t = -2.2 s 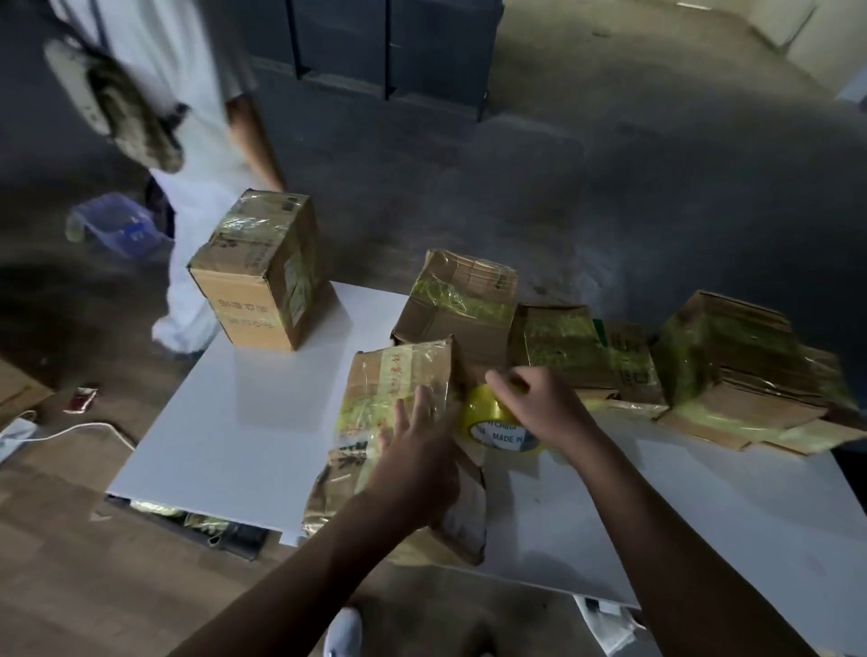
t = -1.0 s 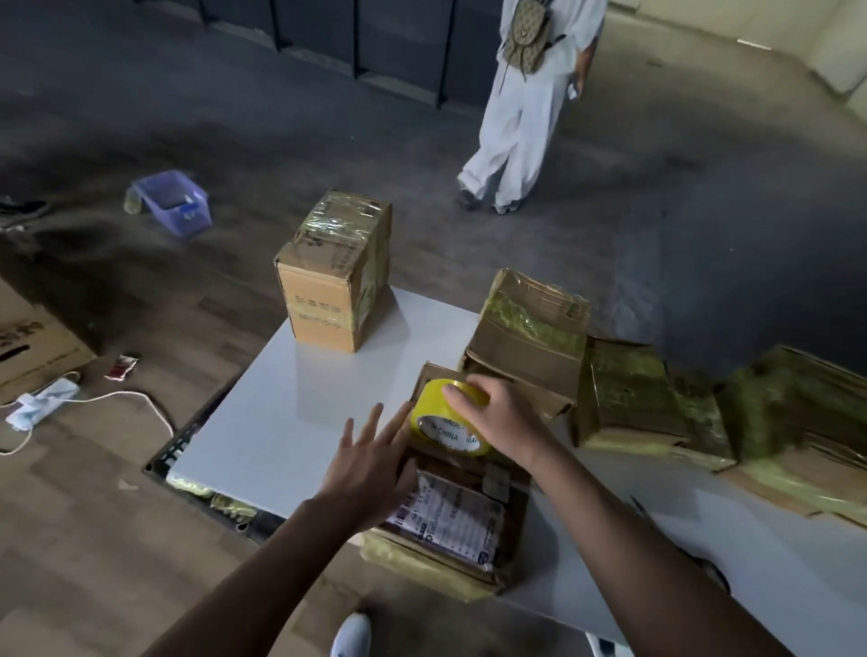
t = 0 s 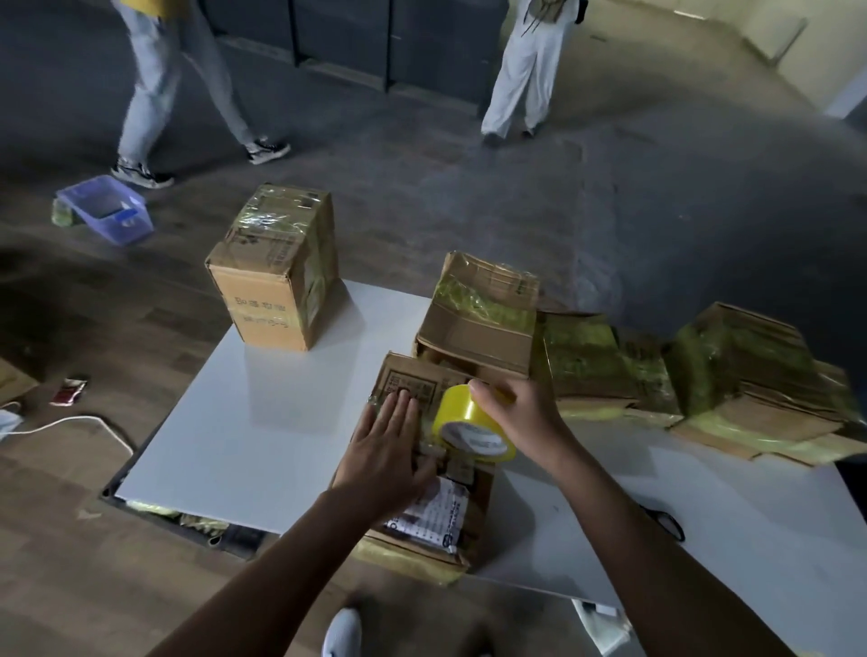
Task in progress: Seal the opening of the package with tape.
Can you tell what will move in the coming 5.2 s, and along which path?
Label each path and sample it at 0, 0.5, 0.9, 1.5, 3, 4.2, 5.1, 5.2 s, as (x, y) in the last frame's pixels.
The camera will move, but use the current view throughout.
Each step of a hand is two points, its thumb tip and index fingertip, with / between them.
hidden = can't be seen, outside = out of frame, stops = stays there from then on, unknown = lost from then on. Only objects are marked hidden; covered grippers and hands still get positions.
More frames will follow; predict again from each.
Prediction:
cardboard box with large black characters: (413, 474) (411, 461) (414, 462) (421, 466) (486, 483) (497, 474) (480, 474) (478, 476)
yellow tape roll: (473, 424) (500, 430) (525, 438) (551, 481) (508, 419) (609, 442) (572, 471) (571, 470)
left hand: (434, 448)/(412, 391) (468, 441)/(453, 389) (466, 444)/(452, 395) (499, 465)/(470, 405) (464, 449)/(455, 392) (527, 463)/(502, 393) (562, 486)/(515, 415) (548, 475)/(517, 413)
right hand: (471, 385)/(495, 419) (489, 382)/(498, 413) (516, 397)/(538, 434) (533, 440)/(563, 470) (514, 389)/(512, 404) (589, 409)/(631, 437) (558, 438)/(569, 457) (554, 435)/(568, 458)

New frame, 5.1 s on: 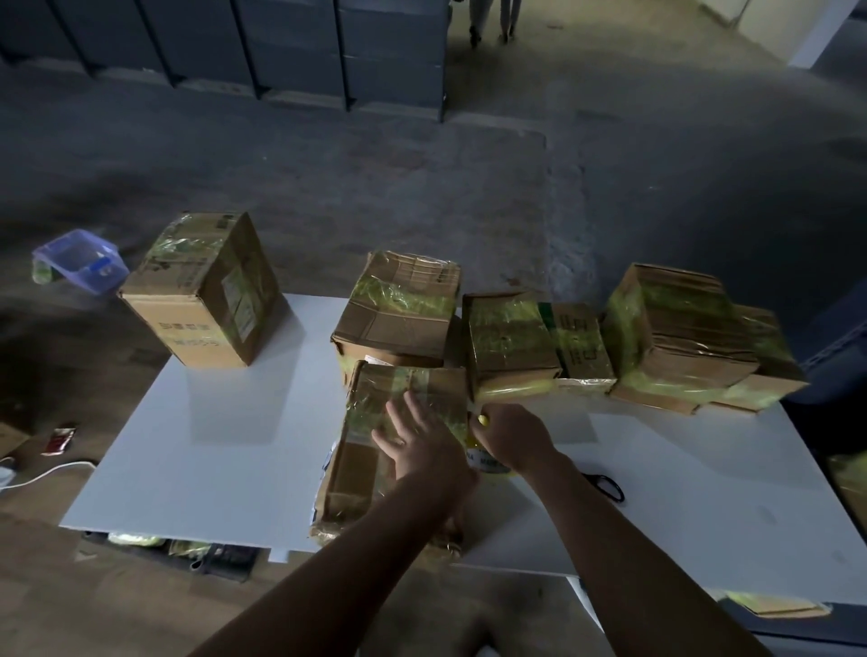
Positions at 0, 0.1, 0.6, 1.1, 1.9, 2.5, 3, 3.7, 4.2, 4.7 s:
cardboard box with large black characters: (390, 458) (387, 460) (377, 457) (384, 472) (388, 469) (383, 464) (369, 463) (353, 451) (322, 439) (323, 446)
yellow tape roll: (488, 444) (485, 444) (427, 403) (359, 405) (415, 418) (469, 436) (475, 445) (458, 470) (419, 488) (450, 493)
left hand: (472, 460)/(422, 397) (457, 450)/(423, 395) (373, 419)/(353, 376) (327, 442)/(325, 385) (386, 450)/(374, 392) (382, 451)/(369, 398) (424, 467)/(403, 414) (415, 461)/(394, 411) (368, 485)/(367, 415) (430, 455)/(428, 398)
right hand: (471, 415)/(485, 432) (466, 412)/(484, 433) (421, 372)/(432, 393) (356, 374)/(370, 382) (393, 377)/(430, 401) (450, 400)/(484, 418) (463, 413)/(491, 437) (453, 432)/(467, 456) (419, 444)/(432, 471) (458, 438)/(472, 458)

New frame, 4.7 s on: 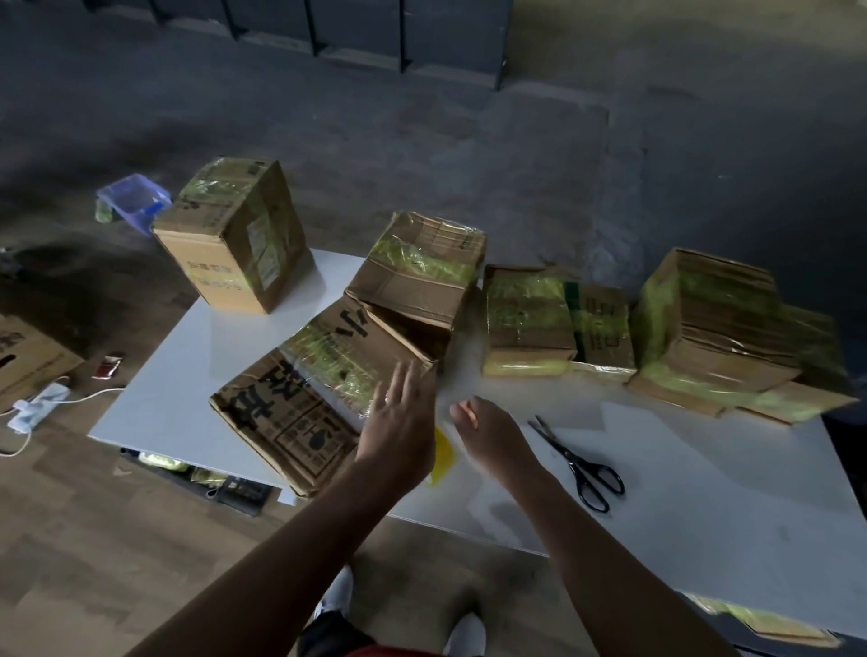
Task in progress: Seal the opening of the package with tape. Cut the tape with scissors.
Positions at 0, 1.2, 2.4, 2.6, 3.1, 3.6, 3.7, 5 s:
cardboard box with large black characters: (325, 397) (303, 378) stops
yellow tape roll: (438, 456) (422, 439) (362, 459) (362, 460) (364, 461) (361, 462) (360, 462) (508, 473)
black scissors: (578, 466) (513, 449) (430, 404) (439, 398) (399, 402) (396, 404) (397, 403) (553, 474)
left hand: (422, 417)/(428, 361) (482, 431)/(483, 442) (349, 438)/(326, 430) (348, 441)/(331, 427) (355, 446)/(338, 433) (355, 447)/(339, 437) (354, 448)/(339, 435) (480, 450)/(493, 448)
right hand: (455, 405)/(466, 426) (512, 466)/(507, 450) (443, 426)/(429, 403) (451, 420)/(439, 399) (409, 417)/(396, 403) (407, 416)/(395, 406) (409, 417)/(396, 406) (559, 483)/(570, 472)

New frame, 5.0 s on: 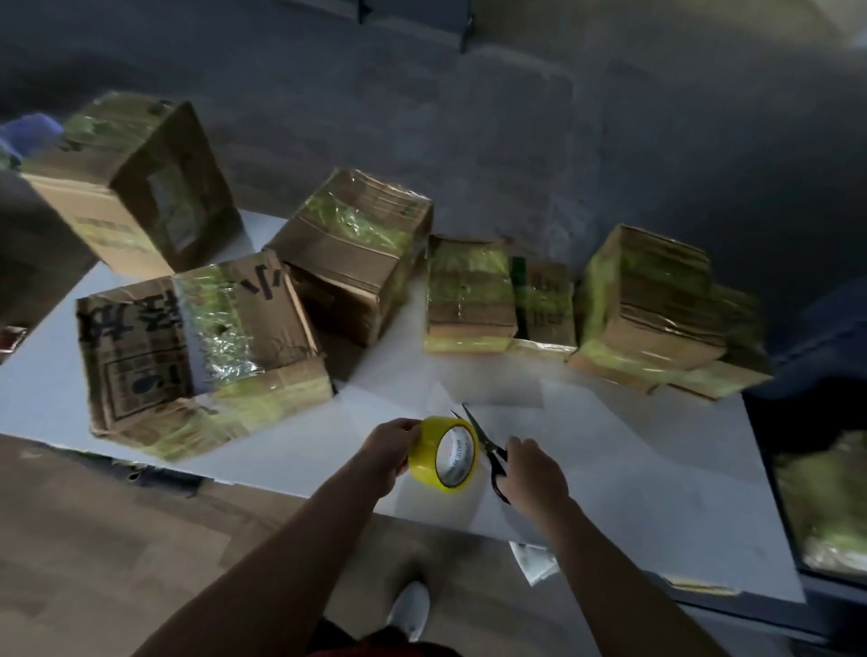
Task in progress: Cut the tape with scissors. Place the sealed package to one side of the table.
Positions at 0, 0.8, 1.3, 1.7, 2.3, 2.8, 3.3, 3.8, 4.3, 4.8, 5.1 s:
cardboard box with large black characters: (203, 352) (203, 352) (202, 341) (201, 351) (197, 378) (208, 385) (205, 385) (250, 383) (236, 384) (232, 381) (239, 383)
yellow tape roll: (443, 454) (441, 434) stops
left hand: (416, 430)/(429, 428) (345, 380)/(357, 373) (244, 401)/(236, 379) (241, 338)/(222, 293) (189, 341)/(165, 355) (189, 349)/(179, 369) (153, 320)/(180, 342) (177, 337)/(220, 382) (153, 342)/(181, 381) (117, 342)/(147, 389) (100, 312)/(167, 355)
right hand: (495, 462)/(508, 450) (399, 370)/(399, 366) (291, 342)/(322, 346) (302, 338)/(318, 337) (194, 345)/(276, 291) (212, 336)/(300, 336) (228, 332)/(281, 370) (279, 327)/(303, 371) (237, 327)/(285, 350) (251, 307)/(264, 337) (256, 318)/(299, 329)

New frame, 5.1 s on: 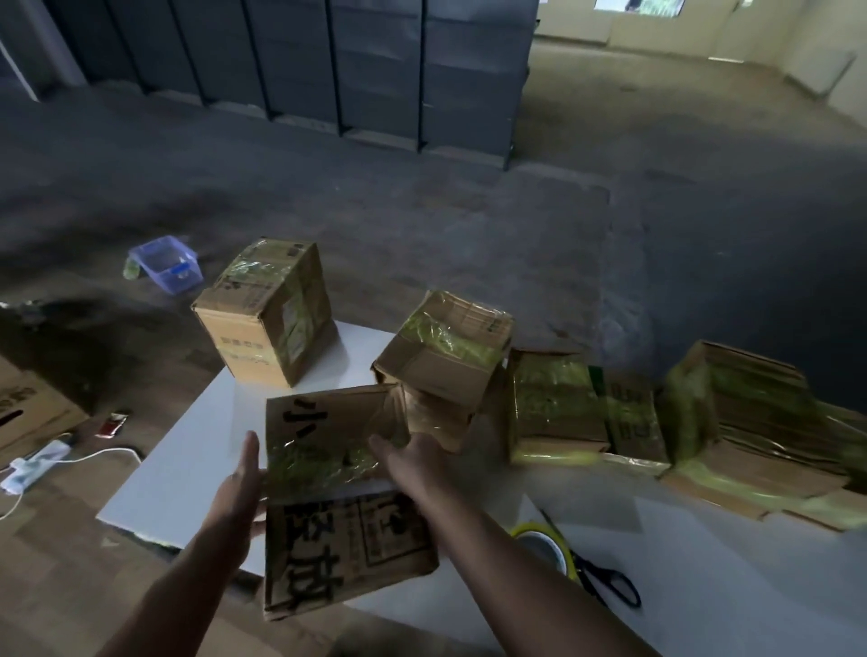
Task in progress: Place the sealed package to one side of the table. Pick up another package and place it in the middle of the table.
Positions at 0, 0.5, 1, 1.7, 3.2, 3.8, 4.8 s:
cardboard box with large black characters: (347, 494) (309, 474) (308, 440) (338, 390) (348, 352) stops
narrow cardboard box with white label: (266, 312) (266, 312) (266, 312) (266, 312) (271, 311) (244, 399) (402, 501)
left hand: (256, 431)/(294, 468) (282, 417)/(268, 446) (263, 380)/(261, 403) (318, 341)/(320, 325) (210, 306)/(209, 315) (189, 372)/(175, 415) (361, 492)/(345, 539)
right hand: (372, 434)/(400, 441) (345, 414)/(357, 443) (402, 376)/(381, 342) (416, 392)/(404, 364) (239, 316)/(256, 301) (217, 359)/(260, 370) (401, 484)/(425, 484)

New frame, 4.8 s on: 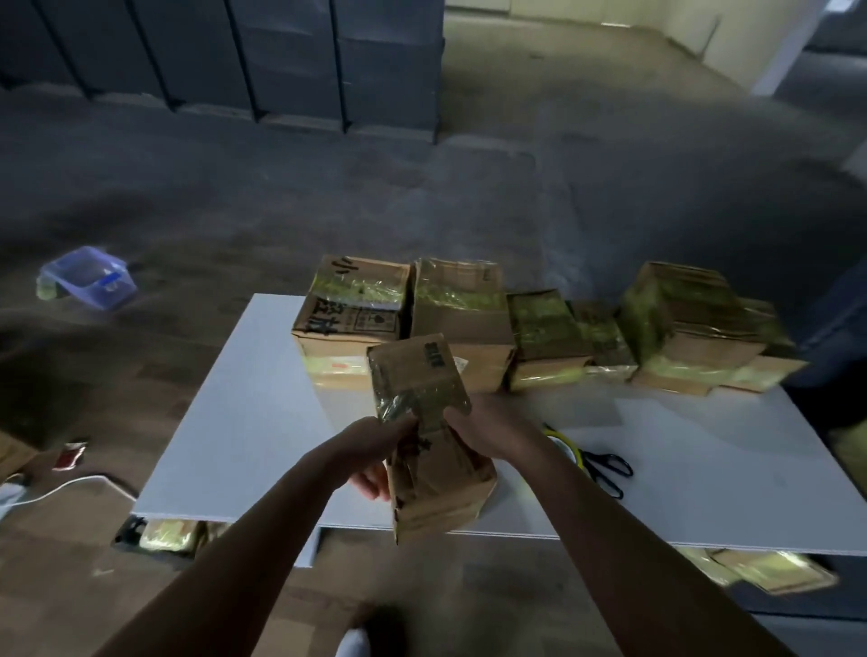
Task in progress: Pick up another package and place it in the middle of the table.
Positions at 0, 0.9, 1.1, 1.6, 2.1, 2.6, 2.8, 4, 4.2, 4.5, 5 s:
narrow cardboard box with white label: (431, 433) (480, 422) (475, 420) (441, 419) (437, 435) (428, 442) (442, 443) (462, 423) (475, 429) (467, 419) (429, 428)
left hand: (413, 414)/(403, 459) (450, 387)/(453, 426) (444, 386)/(448, 421) (431, 375)/(421, 395) (390, 416)/(394, 433) (375, 421)/(358, 425) (421, 432)/(376, 421) (446, 392)/(452, 408) (452, 395)/(458, 418) (431, 401)/(457, 412) (390, 380)/(384, 409)
right hand: (443, 403)/(457, 405) (501, 376)/(514, 414) (500, 364)/(512, 399) (458, 394)/(487, 424) (457, 416)/(482, 414) (468, 414)/(483, 433) (489, 406)/(503, 431) (491, 379)/(503, 373) (493, 377)/(510, 378) (491, 362)/(496, 380) (446, 404)/(485, 380)

